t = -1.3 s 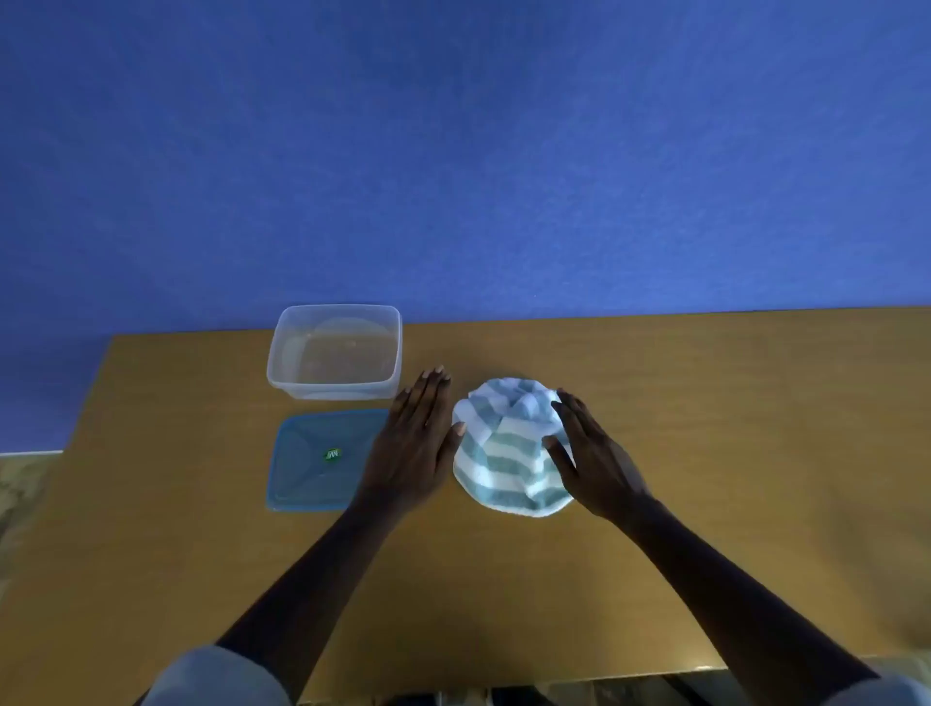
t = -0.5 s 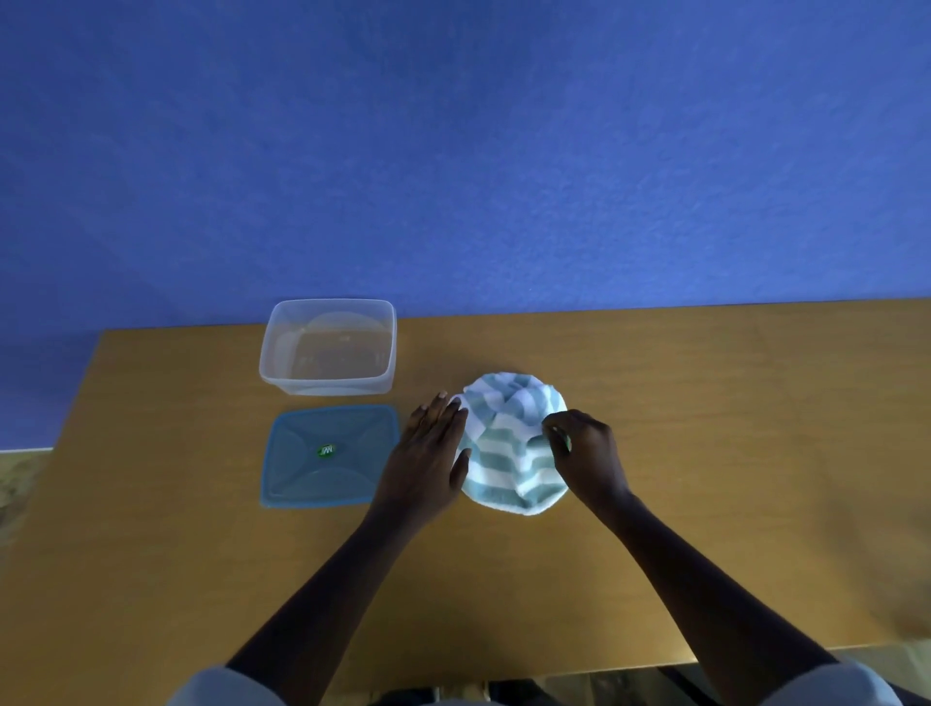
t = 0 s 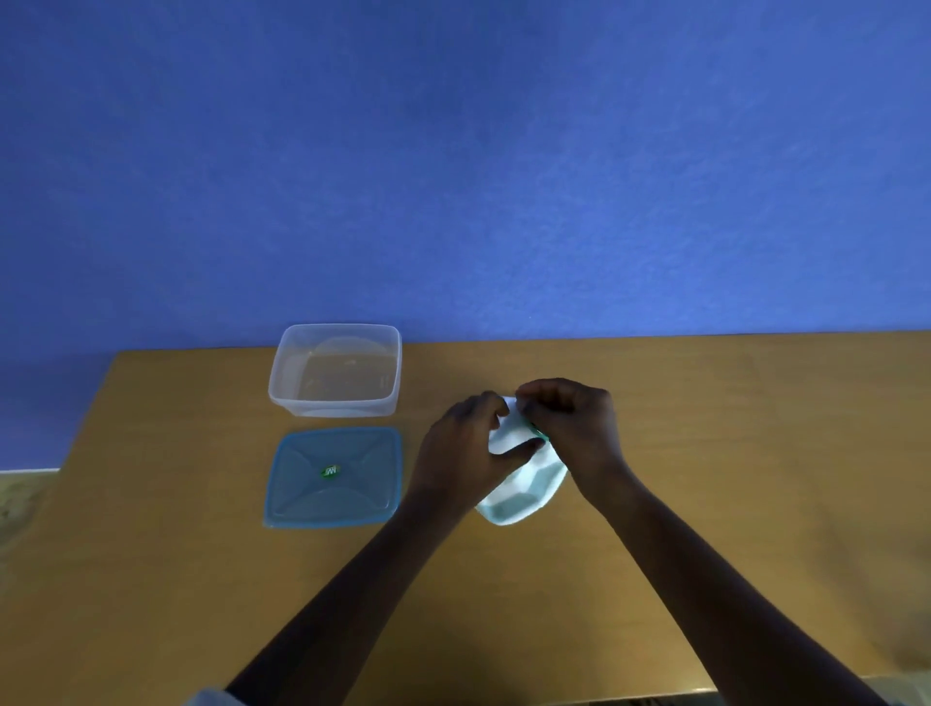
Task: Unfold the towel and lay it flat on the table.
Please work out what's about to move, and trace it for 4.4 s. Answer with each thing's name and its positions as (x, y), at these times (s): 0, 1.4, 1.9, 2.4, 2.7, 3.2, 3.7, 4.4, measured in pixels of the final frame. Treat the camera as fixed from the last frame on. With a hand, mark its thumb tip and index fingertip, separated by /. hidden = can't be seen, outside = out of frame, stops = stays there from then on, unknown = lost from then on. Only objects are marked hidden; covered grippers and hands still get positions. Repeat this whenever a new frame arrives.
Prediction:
green and white striped towel: (521, 466) (496, 404) (521, 358) (543, 313) (543, 316) (546, 308) (566, 231) (529, 435)
left hand: (541, 438)/(507, 418) (506, 304)/(500, 302) (442, 252)/(446, 244) (393, 186)/(391, 163) (400, 180)/(399, 149) (394, 140)/(402, 135) (373, 87)/(385, 88) (405, 401)/(411, 399)
right hand: (527, 405)/(521, 392) (549, 322)/(549, 310) (640, 274)/(620, 248) (746, 206)/(734, 191) (763, 200)/(759, 187) (751, 189)/(751, 168) (813, 123)/(795, 123) (664, 408)/(659, 405)

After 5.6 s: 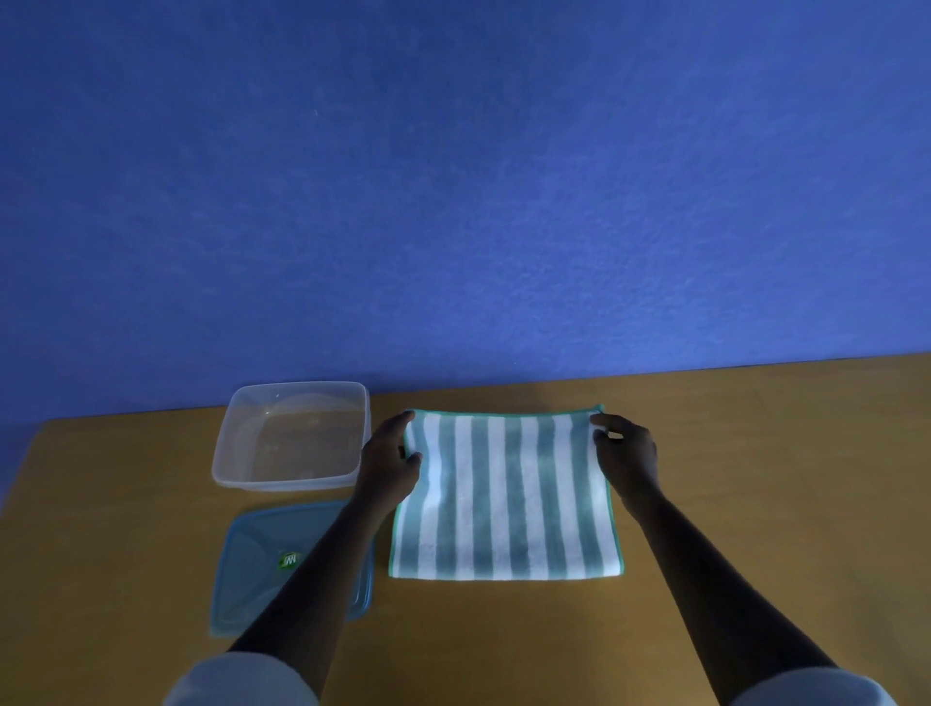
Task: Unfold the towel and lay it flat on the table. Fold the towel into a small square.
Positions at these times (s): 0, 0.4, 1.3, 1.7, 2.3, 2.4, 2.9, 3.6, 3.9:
green and white striped towel: (505, 495) (503, 495) (503, 498) (502, 506) (489, 510) (491, 510) (494, 514) (497, 518) (493, 507)
left hand: (413, 458)/(409, 415) (415, 463)/(412, 418) (488, 587)/(467, 486) (485, 549)/(469, 504) (497, 565)/(474, 528) (485, 567)/(467, 530) (426, 580)/(399, 551) (437, 599)/(421, 610) (421, 562)/(407, 562)
right hand: (602, 437)/(590, 420) (591, 460)/(590, 432) (527, 518)/(541, 469) (518, 540)/(533, 496) (518, 571)/(516, 529) (532, 567)/(520, 523) (550, 580)/(563, 545) (578, 599)/(579, 571) (571, 569)/(574, 556)

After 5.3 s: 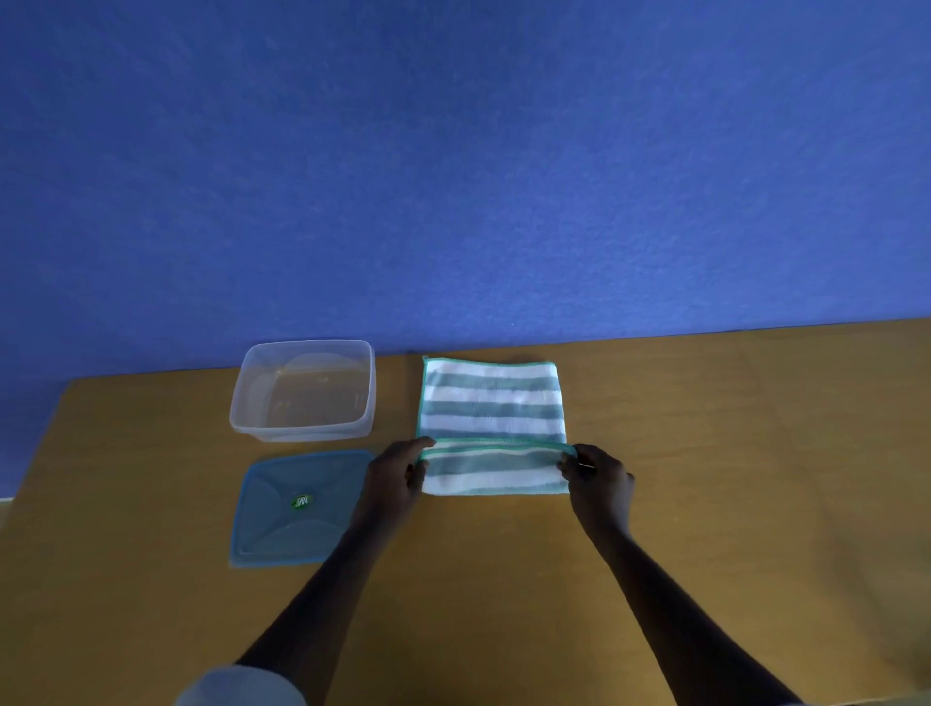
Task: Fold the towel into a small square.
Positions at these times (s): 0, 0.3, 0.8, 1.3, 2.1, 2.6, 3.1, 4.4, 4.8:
green and white striped towel: (493, 431) (494, 430) (495, 433) (497, 469) (489, 463) (487, 458) (486, 458) (480, 460) (487, 472)
left hand: (420, 462)/(432, 442) (421, 462)/(428, 455) (431, 450)/(413, 436) (429, 474)/(421, 487) (421, 469)/(424, 465) (435, 490)/(422, 445) (431, 478)/(417, 432) (467, 497)/(462, 457) (441, 489)/(424, 452)
right hand: (564, 462)/(562, 452) (572, 454)/(568, 453) (578, 445)/(575, 450) (579, 454)/(577, 456) (564, 461)/(579, 443) (570, 477)/(548, 439) (554, 469)/(545, 425) (524, 484)/(525, 458) (515, 495)/(518, 483)

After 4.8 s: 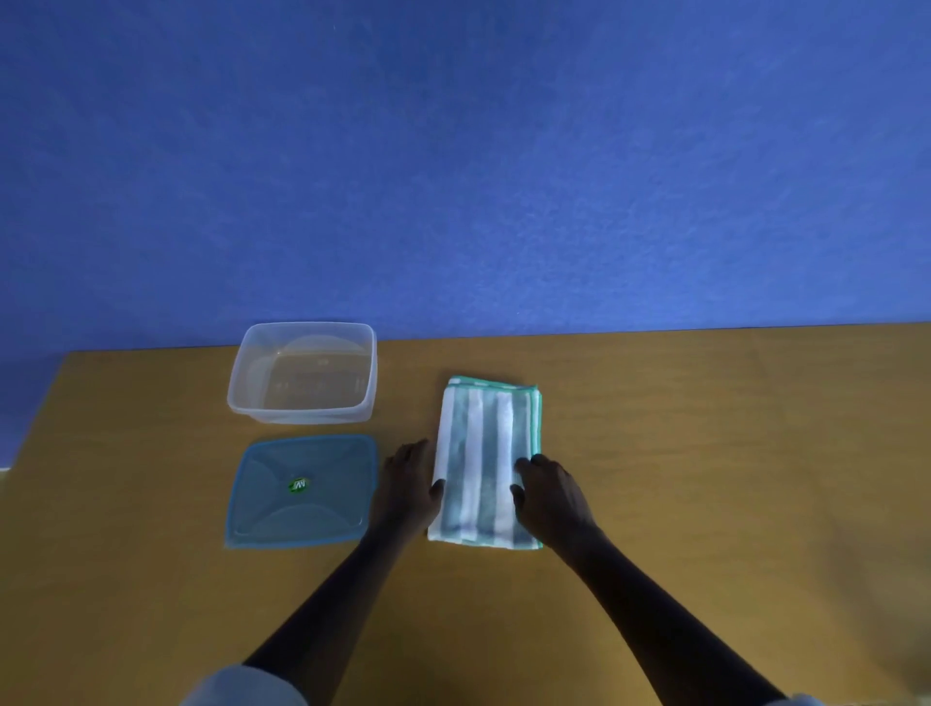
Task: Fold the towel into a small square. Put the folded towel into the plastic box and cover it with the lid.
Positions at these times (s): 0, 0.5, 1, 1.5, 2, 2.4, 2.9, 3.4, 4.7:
green and white striped towel: (487, 463) (485, 468) (483, 461) (487, 448) (482, 438) (486, 430) (481, 438) (477, 436) (323, 364)
left hand: (440, 479)/(424, 441) (456, 510)/(436, 512) (441, 499)/(436, 505) (440, 497)/(452, 467) (440, 444)/(429, 469) (436, 434)/(434, 446) (428, 432)/(425, 445) (428, 432)/(419, 439) (256, 343)/(258, 340)
right hand: (515, 488)/(518, 476) (506, 514)/(510, 476) (525, 523)/(508, 483) (524, 490)/(523, 496) (517, 469)/(522, 456) (526, 434)/(533, 439) (520, 431)/(530, 439) (516, 418)/(533, 429) (387, 361)/(387, 353)

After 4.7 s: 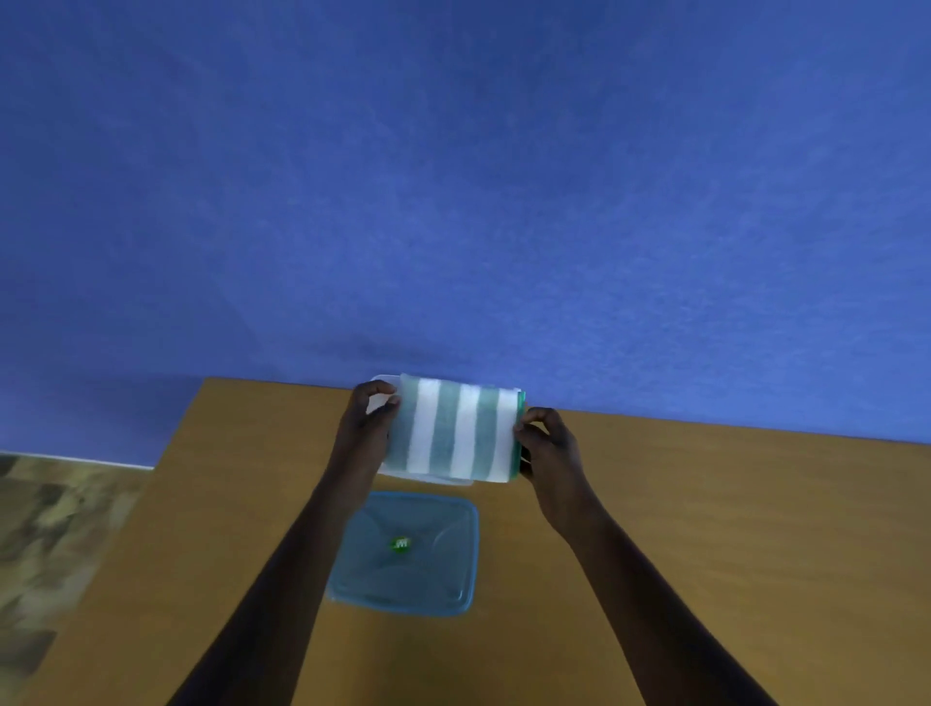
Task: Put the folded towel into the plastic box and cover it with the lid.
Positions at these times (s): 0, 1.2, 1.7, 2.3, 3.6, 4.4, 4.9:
green and white striped towel: (454, 429) (419, 430) stops
blue plastic lid: (403, 550) (403, 550) (403, 550) (403, 550) (398, 470) (419, 422) (422, 424)
left hand: (398, 402)/(400, 399) (395, 416)/(404, 389) (407, 431)/(409, 401) (399, 416)/(402, 412) (327, 454)/(330, 445) (355, 394)/(362, 398) (356, 398)/(364, 400)
right hand: (517, 435)/(520, 428) (443, 441)/(439, 404) (446, 454)/(445, 431) (462, 425)/(452, 426) (471, 468)/(484, 464) (484, 412)/(491, 418) (479, 411)/(485, 422)

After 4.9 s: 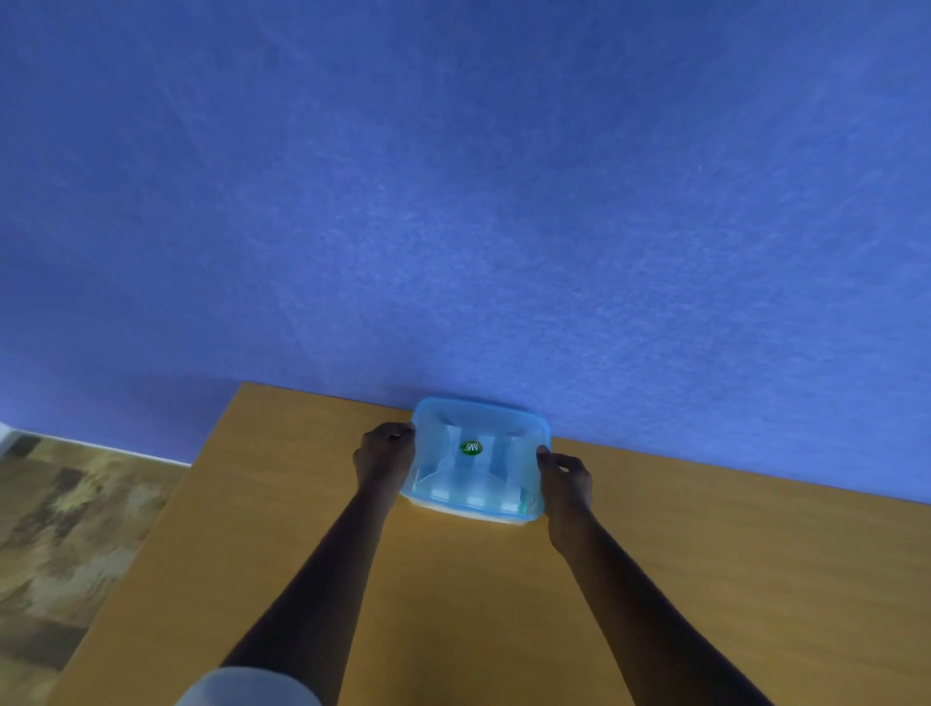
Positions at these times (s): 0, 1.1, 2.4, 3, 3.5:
left hand: (408, 423)/(414, 425) (405, 428)/(409, 430) (408, 427)/(411, 418) (417, 406)/(414, 417) (419, 405)/(417, 419)
right hand: (539, 448)/(542, 459) (554, 421)/(534, 449) (545, 412)/(550, 446) (545, 411)/(534, 439) (547, 455)/(535, 483)

